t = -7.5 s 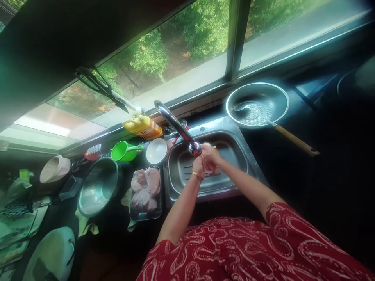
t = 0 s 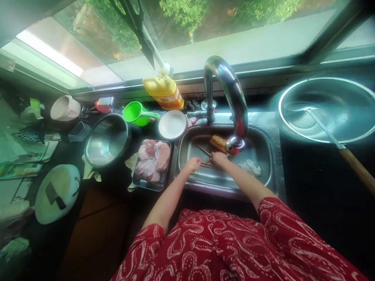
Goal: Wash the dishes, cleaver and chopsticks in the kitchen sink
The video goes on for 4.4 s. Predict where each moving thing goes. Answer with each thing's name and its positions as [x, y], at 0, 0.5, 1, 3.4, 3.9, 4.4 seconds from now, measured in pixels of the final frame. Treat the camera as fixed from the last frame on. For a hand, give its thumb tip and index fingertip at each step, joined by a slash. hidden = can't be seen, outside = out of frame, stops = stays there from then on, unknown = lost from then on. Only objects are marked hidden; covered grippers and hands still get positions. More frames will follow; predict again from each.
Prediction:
bunch of wooden chopsticks: [206, 157] [206, 157] [208, 142] hidden [203, 168] [212, 166]
white dishcloth: [251, 166] [251, 166] [251, 166] [216, 155] [233, 149] hidden
left hand: [198, 162]/[200, 162] [200, 169]/[202, 165] [185, 166]/[190, 161] unknown
right hand: [210, 158]/[213, 156] [213, 160]/[213, 159] [215, 151]/[215, 152] [210, 158]/[215, 153] [227, 145]/[229, 143] unknown

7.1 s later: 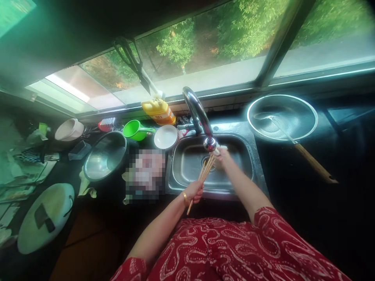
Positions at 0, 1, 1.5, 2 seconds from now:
bunch of wooden chopsticks: [200, 180] [211, 159] [210, 166] [215, 162]
white dishcloth: [220, 149] [219, 161] [218, 168] [221, 168]
left hand: [204, 176]/[203, 185] [212, 149]/[214, 147] [211, 156]/[211, 160] [216, 144]/[216, 142]
right hand: [215, 147]/[215, 146] [206, 156]/[207, 154] [212, 173]/[214, 172] [212, 172]/[212, 171]

